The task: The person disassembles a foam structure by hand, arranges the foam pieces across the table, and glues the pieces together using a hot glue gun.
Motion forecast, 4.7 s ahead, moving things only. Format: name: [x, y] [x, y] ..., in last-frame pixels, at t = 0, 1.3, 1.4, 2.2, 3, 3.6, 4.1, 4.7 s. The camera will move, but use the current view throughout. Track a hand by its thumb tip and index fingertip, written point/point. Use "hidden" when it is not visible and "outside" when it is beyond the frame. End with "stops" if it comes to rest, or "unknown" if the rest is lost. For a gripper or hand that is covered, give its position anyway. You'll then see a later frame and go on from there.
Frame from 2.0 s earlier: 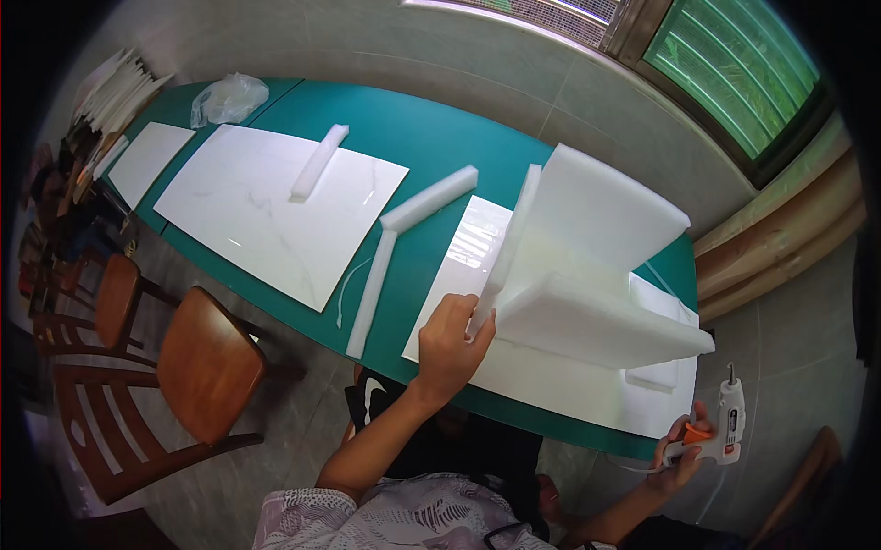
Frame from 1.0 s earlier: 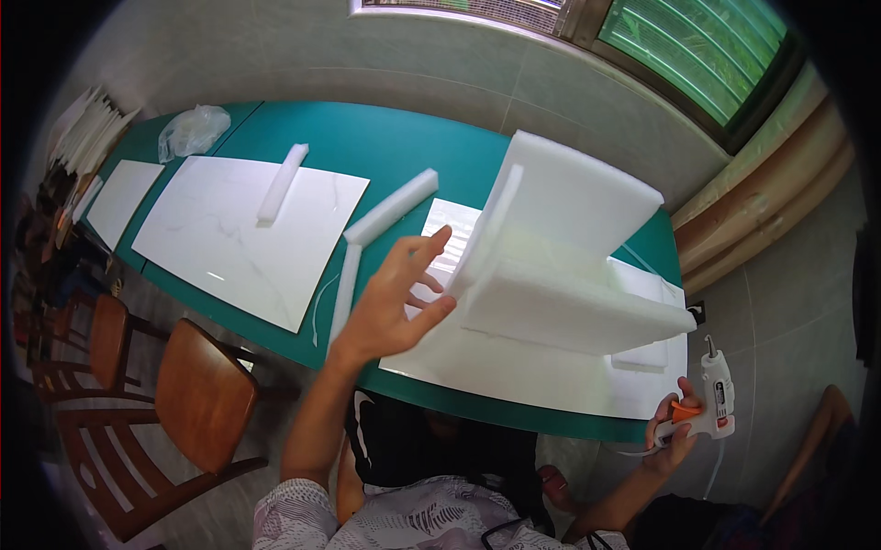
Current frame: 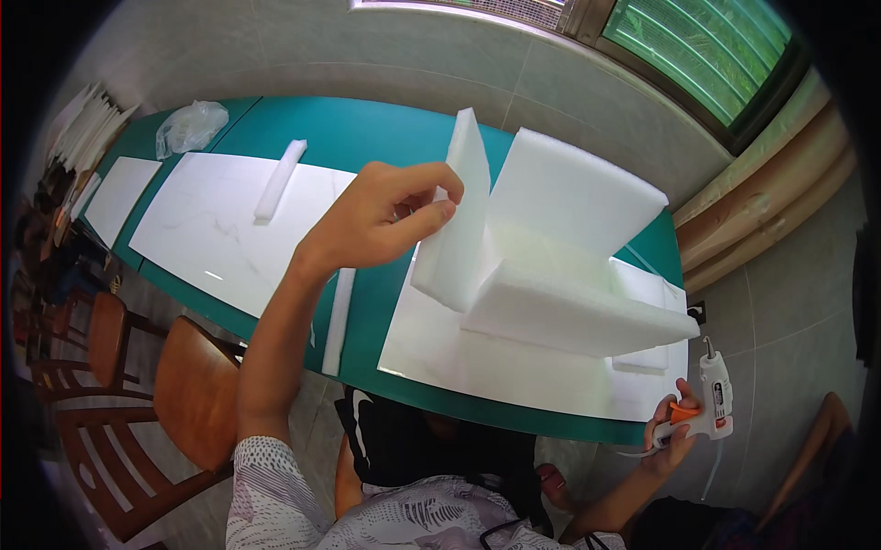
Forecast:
white hot glue gun: hidden [756, 244] [758, 241] [556, 225] [539, 226] [539, 226] [547, 234] [538, 257]
white foam panel: [456, 213] [413, 134] [415, 127] [422, 187] [421, 191] [423, 191] stops
left hand: [448, 211]/[454, 206] [355, 173]/[343, 129] [356, 165]/[343, 123] [375, 198]/[390, 177] [373, 203]/[387, 180] unknown

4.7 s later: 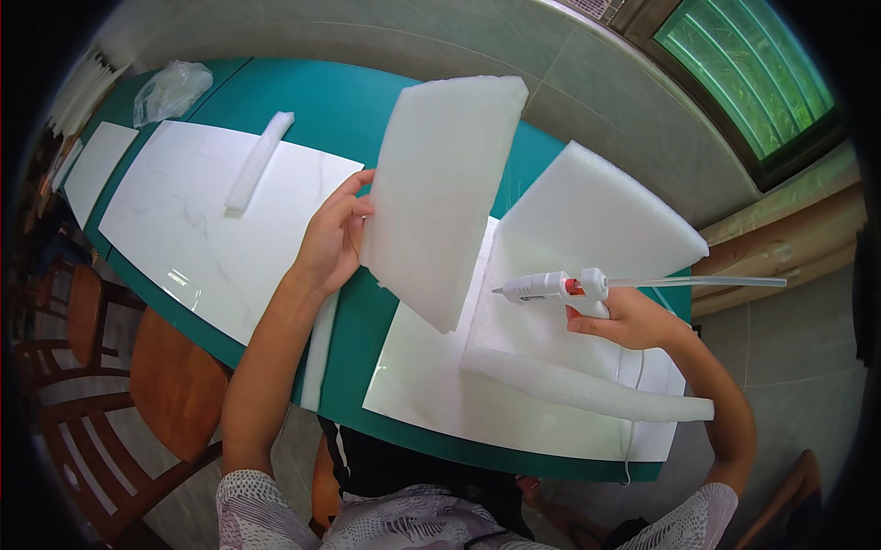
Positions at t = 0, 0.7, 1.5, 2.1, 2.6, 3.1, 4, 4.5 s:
white hot glue gun: [557, 287] [563, 304] [560, 317] [605, 305] [619, 295] [609, 306] [681, 316] [712, 348]
white foam panel: [440, 197] [451, 195] [459, 193] [431, 227] [473, 250] [518, 234] [537, 230] [532, 232]
left hand: [368, 201]/[387, 172] [370, 200]/[389, 171] [374, 201]/[391, 172] [350, 227]/[377, 196] [388, 261]/[428, 232] [472, 223]/[495, 203] [538, 246]/[543, 222] [529, 277]/[531, 251]
right hand: [569, 328]/[574, 315] [578, 344]/[569, 331] [575, 355]/[577, 338] [611, 352]/[597, 332] [618, 340]/[612, 306] [608, 352]/[609, 296] [712, 363]/[664, 345] [720, 439]/[692, 363]

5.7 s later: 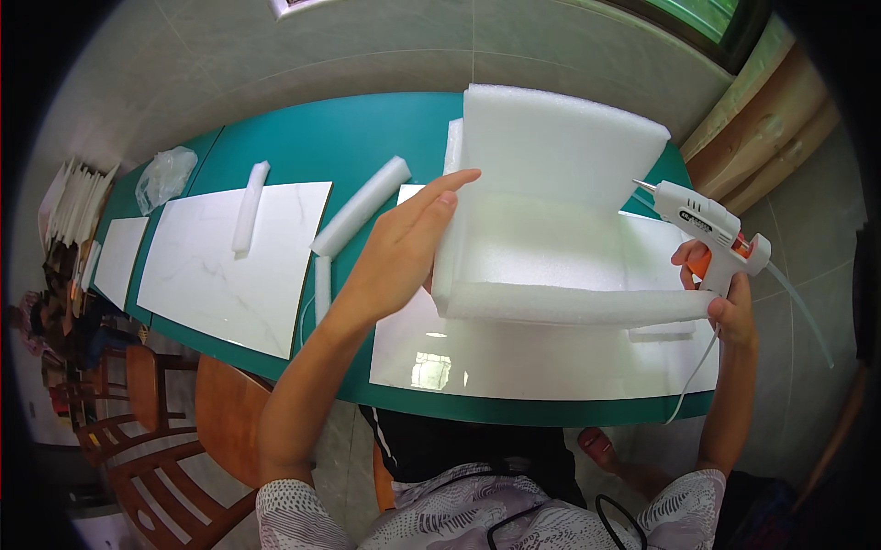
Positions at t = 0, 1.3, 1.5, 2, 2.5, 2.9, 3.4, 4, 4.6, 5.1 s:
white hot glue gun: [706, 225] [749, 248] [760, 267] [767, 279] [761, 279] [758, 272] stops
white foam panel: [449, 220] [457, 218] [456, 219] [447, 222] [460, 214] [476, 220] [486, 220] [494, 222] [478, 215] [464, 213]
left hand: [452, 198]/[476, 184] [436, 210]/[452, 183] [424, 208]/[436, 183] [420, 212]/[431, 182] [469, 221]/[483, 197] [489, 214]/[500, 193] [501, 215]/[512, 193] [495, 209]/[511, 170] [409, 192]/[432, 150] [371, 227]/[402, 211]
right hand: [708, 305]/[688, 253] [791, 290]/[735, 249] [801, 314]/[749, 275] [798, 330]/[753, 279] [798, 330]/[766, 275] [796, 328]/[750, 275] [789, 322]/[746, 275] [782, 317]/[739, 280] [785, 323]/[741, 279] [786, 324]/[742, 281]

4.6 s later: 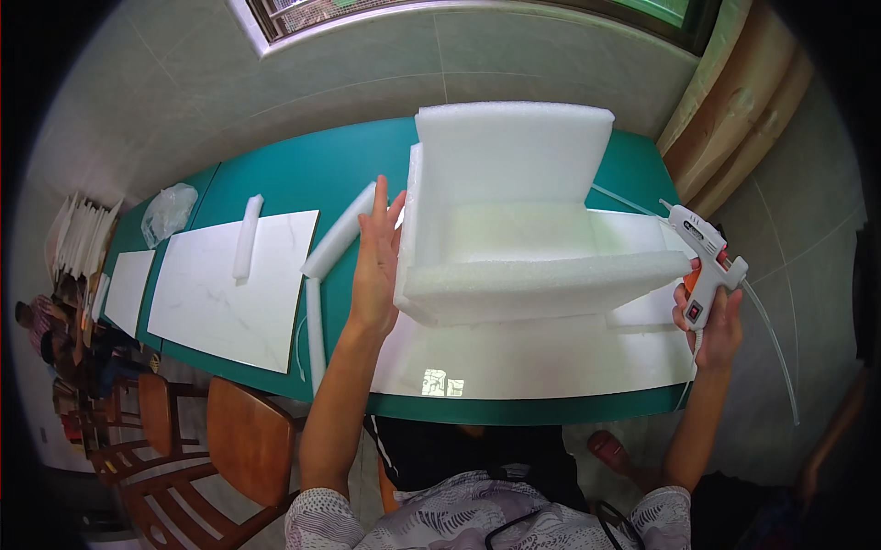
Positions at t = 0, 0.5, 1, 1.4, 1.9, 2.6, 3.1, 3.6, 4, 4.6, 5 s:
white hot glue gun: [705, 247] [704, 247] [713, 254] [725, 261] [731, 276] [732, 273] [734, 272] [743, 273] [738, 270] [733, 272] [703, 273]
white foam panel: [635, 254] [635, 254] [635, 254] [635, 254] [635, 254] [618, 267] [638, 275] [654, 335] [577, 419] [512, 367] [605, 352]
L-shaped white foam strip: [312, 274] [312, 274] [320, 267] [281, 292] [288, 297] stops
left hand: [358, 215]/[384, 178] [340, 245]/[367, 231] [332, 263]/[323, 239] [281, 280]/[267, 259] [310, 339]/[296, 328] [642, 319]/[647, 303] [669, 327]/[670, 315] [651, 396]/[659, 385] [489, 443]/[501, 438] [387, 390]/[369, 378] [530, 372]/[537, 353]
right hand: [744, 288]/[694, 254] [746, 289]/[695, 256] [733, 282]/[715, 254] [736, 295]/[724, 264] [746, 308]/[715, 281] [744, 303]/[719, 278] [750, 306]/[727, 277] [758, 312]/[734, 277] [761, 311]/[727, 275] [758, 310]/[720, 275] [672, 340]/[684, 288]

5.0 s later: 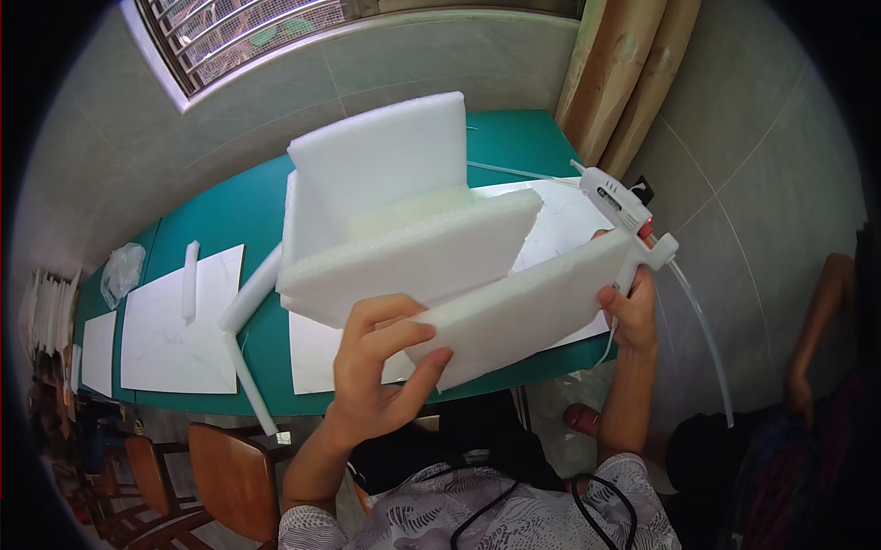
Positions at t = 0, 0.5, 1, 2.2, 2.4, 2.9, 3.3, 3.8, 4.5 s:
white hot glue gun: [622, 212] [699, 216] [717, 237] [626, 257] [560, 278] [468, 314] stops
white foam panel: [520, 313] [621, 310] [666, 254] [469, 317] [454, 323] [454, 340] stops
left hand: [438, 348]/[425, 322] [448, 334]/[444, 297] [580, 358]/[610, 304] [411, 350]/[406, 331] [405, 350]/[398, 331] [406, 355]/[398, 337] [409, 356]/[402, 338] unknown
right hand: [603, 288]/[608, 234] [681, 276]/[676, 236] [696, 260]/[683, 239] [666, 309]/[627, 269] [598, 339]/[558, 284] [503, 368]/[485, 340] [502, 368]/[488, 340] [492, 367]/[499, 352] [495, 371]/[507, 354]

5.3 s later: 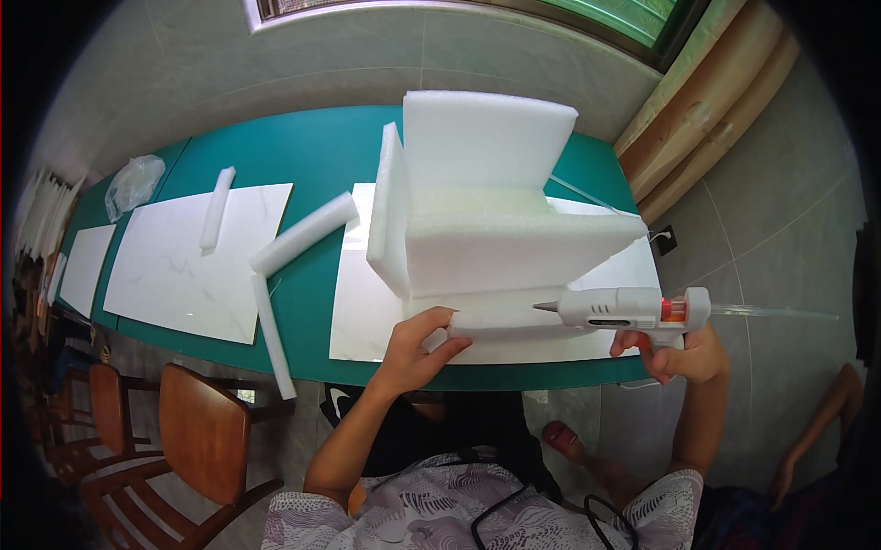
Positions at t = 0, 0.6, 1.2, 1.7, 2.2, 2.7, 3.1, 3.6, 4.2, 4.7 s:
white hot glue gun: [632, 309] [636, 321] [637, 322] [645, 323] [681, 317] [680, 323] [679, 323] [678, 322] [690, 327] [720, 307]
right hand: [650, 365]/[621, 311] [656, 366]/[639, 343] [653, 366]/[646, 354] [668, 368]/[641, 334] [701, 370]/[670, 325] [694, 366]/[670, 327] [695, 363]/[673, 340] [693, 363]/[674, 347] [710, 367]/[680, 343] [735, 357]/[700, 329]

